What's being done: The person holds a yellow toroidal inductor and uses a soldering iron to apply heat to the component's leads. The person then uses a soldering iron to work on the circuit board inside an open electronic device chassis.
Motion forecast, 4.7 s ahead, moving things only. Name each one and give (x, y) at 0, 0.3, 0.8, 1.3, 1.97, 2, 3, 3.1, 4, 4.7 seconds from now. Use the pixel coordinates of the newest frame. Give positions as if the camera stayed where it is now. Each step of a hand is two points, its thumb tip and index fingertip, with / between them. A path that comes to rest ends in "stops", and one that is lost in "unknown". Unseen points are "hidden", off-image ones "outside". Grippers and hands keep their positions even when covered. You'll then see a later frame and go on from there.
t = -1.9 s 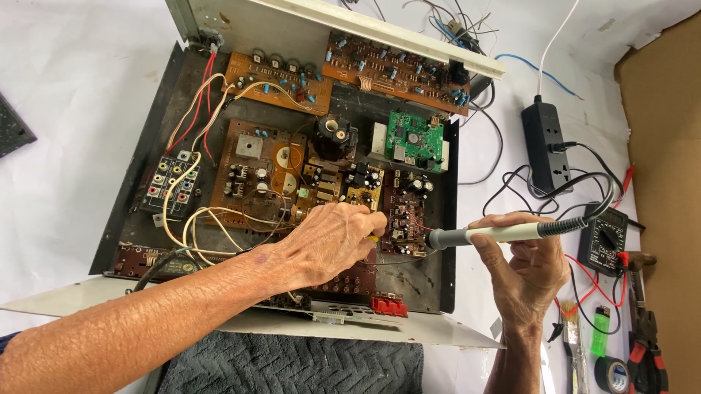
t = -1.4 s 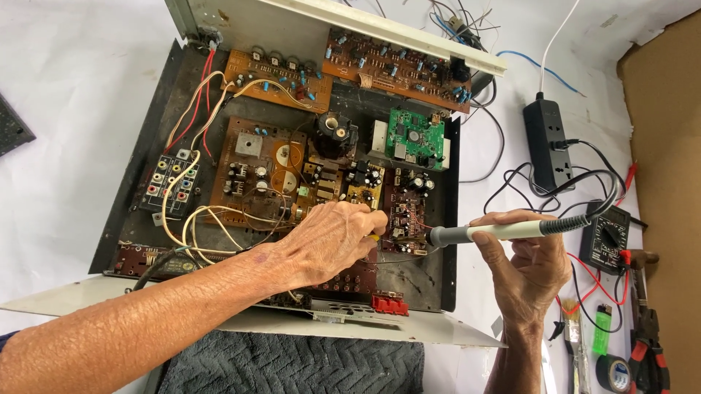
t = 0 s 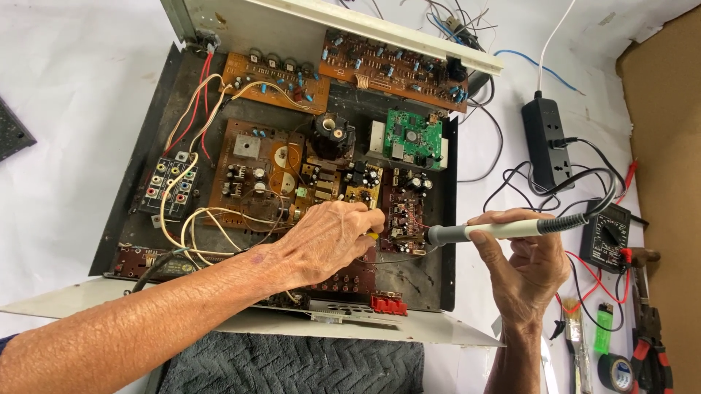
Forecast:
right hand: (473, 231)/(504, 225) (468, 230)/(497, 222) (464, 233)/(494, 225) (464, 232)/(491, 223) (463, 231)/(491, 223) (462, 231)/(490, 223) (463, 230)/(490, 223) (463, 230)/(489, 222) (463, 227)/(490, 221) (462, 229)/(487, 215)

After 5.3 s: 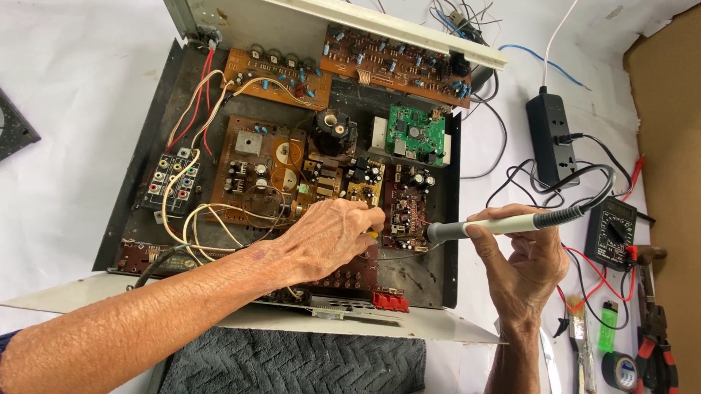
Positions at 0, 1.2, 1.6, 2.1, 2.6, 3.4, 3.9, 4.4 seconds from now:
left hand: (379, 238)/(370, 234) (378, 235)/(364, 238) (380, 234)/(362, 238) (378, 235)/(360, 239) stops

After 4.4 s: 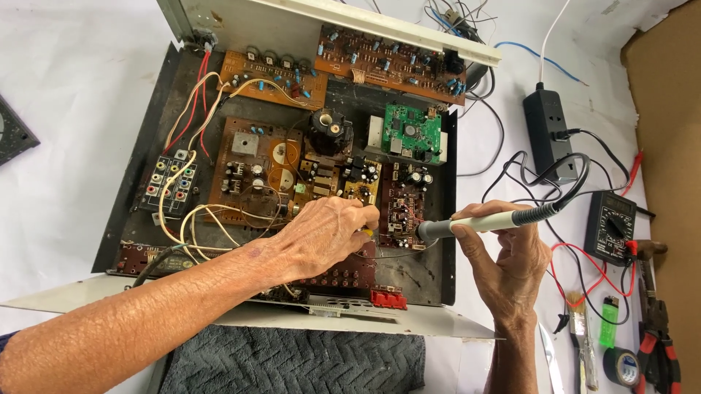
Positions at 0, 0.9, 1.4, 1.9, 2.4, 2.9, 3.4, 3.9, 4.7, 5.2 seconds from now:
left hand: (370, 229)/(353, 238) (370, 233)/(350, 241) (369, 233)/(353, 241) (368, 233)/(354, 240) (366, 234)/(357, 238) (370, 234)/(357, 241) (373, 236)/(363, 237) (371, 234)/(357, 237) (371, 231)/(369, 229) (373, 235)/(369, 224)

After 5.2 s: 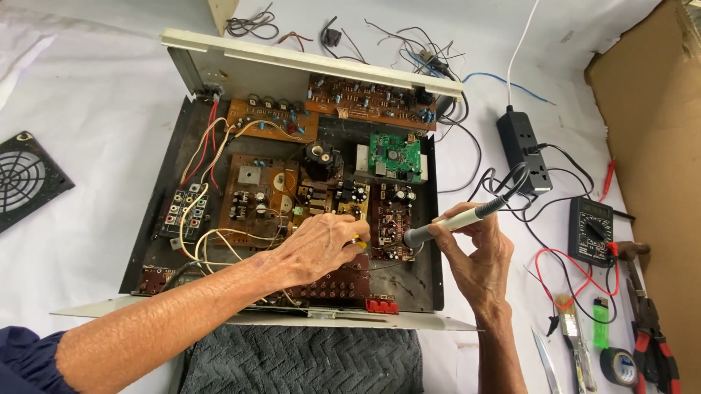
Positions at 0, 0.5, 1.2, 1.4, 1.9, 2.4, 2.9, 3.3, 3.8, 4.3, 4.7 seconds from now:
white and grey soldering iron: (451, 223) (452, 224) (472, 219) (473, 219) (467, 222) (459, 223) (455, 223) (455, 224) (459, 223) (462, 225) (455, 225)
right hand: (434, 227)/(456, 211) (434, 227)/(456, 211) (452, 220)/(476, 208) (454, 221)/(478, 208) (447, 223)/(471, 211) (438, 225)/(461, 212) stops

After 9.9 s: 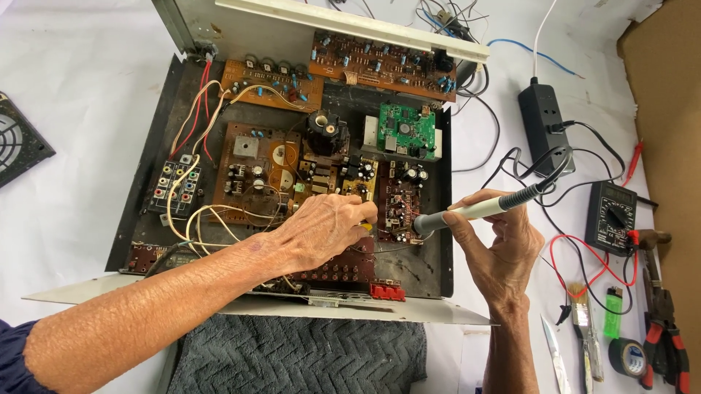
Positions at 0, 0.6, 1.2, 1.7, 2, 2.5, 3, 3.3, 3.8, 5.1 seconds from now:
white and grey soldering iron: (471, 211) (471, 213) (467, 213) (466, 214) (465, 214) (464, 217) (460, 224) (461, 224) (468, 218) (469, 219)
right hand: (448, 216)/(475, 200) (447, 216)/(476, 200) (444, 219)/(471, 201) (443, 219)/(470, 200) (442, 220)/(469, 200) (440, 223)/(465, 204) (437, 227)/(453, 214) (438, 228)/(453, 214) (445, 224)/(466, 208) (444, 224)/(468, 206)

